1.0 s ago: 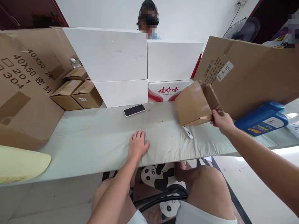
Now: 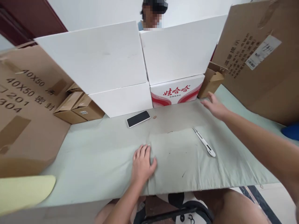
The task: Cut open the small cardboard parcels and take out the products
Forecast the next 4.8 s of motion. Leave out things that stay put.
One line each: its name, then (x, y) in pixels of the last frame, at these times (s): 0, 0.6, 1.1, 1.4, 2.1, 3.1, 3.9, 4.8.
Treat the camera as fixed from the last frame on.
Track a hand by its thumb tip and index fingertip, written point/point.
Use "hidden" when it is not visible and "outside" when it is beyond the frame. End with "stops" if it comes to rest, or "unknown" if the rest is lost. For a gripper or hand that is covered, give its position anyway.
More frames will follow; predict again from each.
small taped cardboard parcel with label: (88, 108) (88, 108) (89, 106) (86, 110) (148, 161) (176, 162) (189, 168) (187, 167)
white utility knife: (205, 142) (205, 142) (205, 142) (205, 142) (205, 142) (226, 143) (221, 184) (209, 176)
left hand: (152, 157)/(151, 146) (114, 138)/(118, 139) (95, 110)/(84, 107) (97, 119)/(82, 114) (130, 189)/(125, 169) (155, 172)/(150, 159) (167, 178)/(166, 162) (171, 178)/(166, 161)

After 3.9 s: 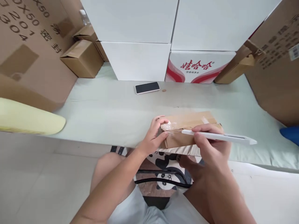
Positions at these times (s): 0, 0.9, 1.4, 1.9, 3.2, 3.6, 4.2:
small taped cardboard parcel with label: (189, 129) (186, 129) (183, 131) hidden (183, 130) (179, 131) (188, 131)
white utility knife: (219, 137) (209, 132) (257, 134) (242, 127) (226, 125) stops
yellow snack box: hidden hidden hidden hidden (180, 123) (180, 123) (198, 138)
left hand: (167, 132)/(168, 123) (169, 135)/(166, 123) (157, 126)/(159, 116) unknown
right hand: (192, 131)/(189, 133) (189, 131)/(184, 132) (241, 116)/(231, 128) (221, 114)/(213, 125) (210, 126)/(205, 124) (205, 146)/(187, 138) (216, 149)/(201, 141)

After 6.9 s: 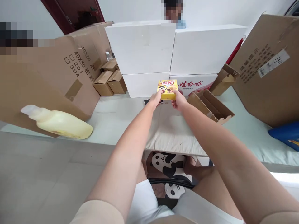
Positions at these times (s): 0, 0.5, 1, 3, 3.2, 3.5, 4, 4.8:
small taped cardboard parcel with label: (210, 108) (210, 108) (210, 108) hidden (225, 86) (219, 87) stops
yellow snack box: (167, 89) (293, 109) (224, 102) (213, 85) hidden hidden hidden hidden
left hand: (162, 89)/(163, 95) (161, 128)/(161, 124) (160, 127)/(159, 121) (159, 127)/(159, 122) (159, 127)/(158, 122) (159, 127)/(159, 122) (162, 130)/(162, 124) (120, 89)/(109, 83)
right hand: (173, 89)/(171, 95) (296, 130)/(279, 132) (227, 105)/(234, 107) unknown

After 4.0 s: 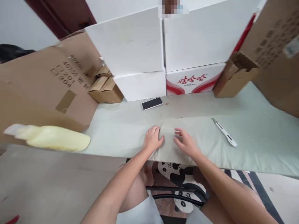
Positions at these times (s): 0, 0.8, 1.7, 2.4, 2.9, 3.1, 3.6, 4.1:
small taped brown cardboard parcel: (113, 90) (112, 91) (120, 127) (171, 130) (171, 130) (172, 131) stops
white utility knife: (225, 133) (225, 133) (225, 133) (223, 117) (223, 120) (225, 121) (230, 126) (221, 132)
left hand: (162, 136)/(161, 129) (114, 94)/(102, 90) (115, 141)/(103, 131) (153, 132)/(152, 123) (153, 132)/(150, 123) (153, 132)/(151, 121) (155, 129)/(154, 120) (155, 129)/(153, 120)
right hand: (175, 138)/(174, 131) (166, 140)/(166, 138) (206, 129)/(205, 125) (219, 120)/(226, 109) (200, 113)/(196, 118) (200, 119)/(201, 122) (202, 125)/(200, 128) (195, 129)/(191, 133)

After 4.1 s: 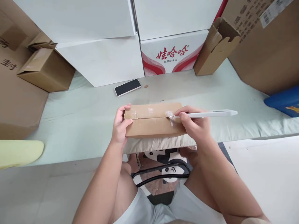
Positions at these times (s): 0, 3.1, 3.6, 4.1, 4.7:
small taped brown cardboard parcel: (154, 120) (165, 123) (179, 99) (191, 88) (191, 88)
pink product box: hidden (171, 123) (148, 60) (148, 119) (158, 117)
left hand: (132, 120)/(128, 110) (176, 123)/(150, 101) (147, 74)/outside (137, 143)/(137, 115) (158, 133)/(136, 104)
right hand: (179, 114)/(175, 119) (167, 144)/(182, 133) (177, 119)/(192, 107) (181, 130)/(186, 107) (152, 131)/(163, 108)

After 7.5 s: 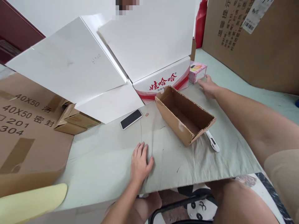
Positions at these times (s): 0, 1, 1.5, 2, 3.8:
small taped brown cardboard parcel: (183, 116) (216, 110) (205, 83) (199, 66) (199, 66)
cardboard parcel with green print: (82, 118) (82, 118) (82, 118) (82, 118) (69, 149)
left hand: (149, 156)/(147, 146) (151, 156)/(148, 146) (149, 155)/(148, 145) (149, 156)/(148, 146) (74, 156)/(46, 153)
right hand: (196, 80)/(203, 77) (273, 125)/(270, 113) unknown

